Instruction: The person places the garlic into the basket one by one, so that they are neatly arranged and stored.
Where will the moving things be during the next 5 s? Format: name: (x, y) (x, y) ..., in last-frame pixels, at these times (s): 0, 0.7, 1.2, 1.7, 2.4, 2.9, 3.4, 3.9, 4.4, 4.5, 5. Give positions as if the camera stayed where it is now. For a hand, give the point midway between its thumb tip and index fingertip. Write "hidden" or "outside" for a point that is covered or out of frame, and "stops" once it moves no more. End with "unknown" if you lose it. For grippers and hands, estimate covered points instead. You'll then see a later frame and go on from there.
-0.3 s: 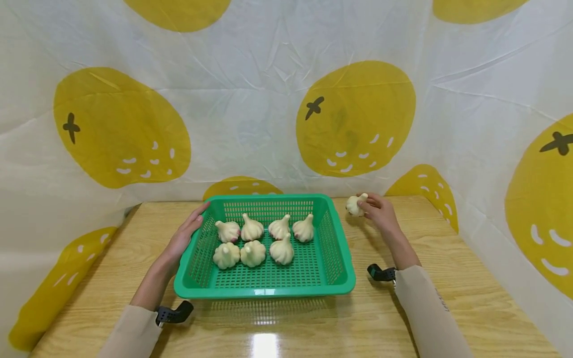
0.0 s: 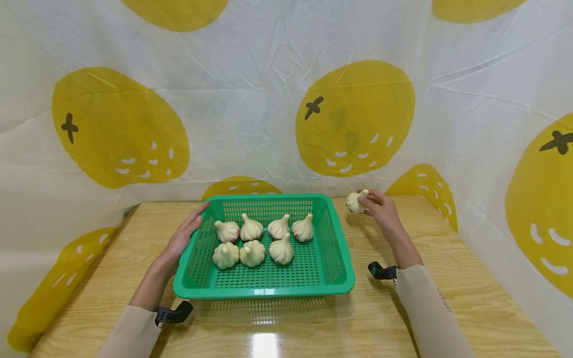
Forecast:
white garlic bulb: (355, 202) (357, 193) (352, 187) (346, 188) (331, 197) (324, 205) (313, 218) (309, 225) (306, 234) (305, 236) (304, 245)
right hand: (366, 194) (366, 184) (362, 180) (356, 180) (341, 190) (331, 199) (318, 212) (313, 217) (307, 230) (307, 233) (306, 241)

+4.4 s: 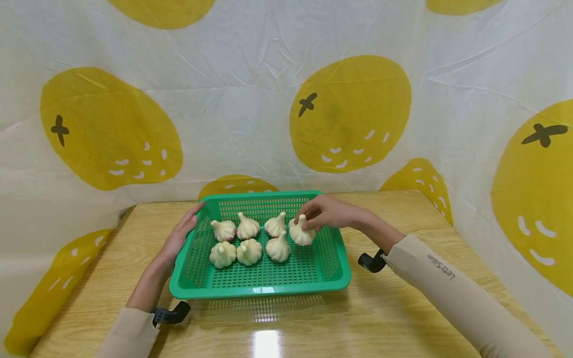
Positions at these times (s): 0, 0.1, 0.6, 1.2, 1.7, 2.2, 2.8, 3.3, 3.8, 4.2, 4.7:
white garlic bulb: (303, 232) (302, 234) (301, 242) (302, 247) stops
right hand: (304, 228) (304, 231) (303, 239) (304, 242) (306, 243) (309, 225) (356, 206) (369, 207) stops

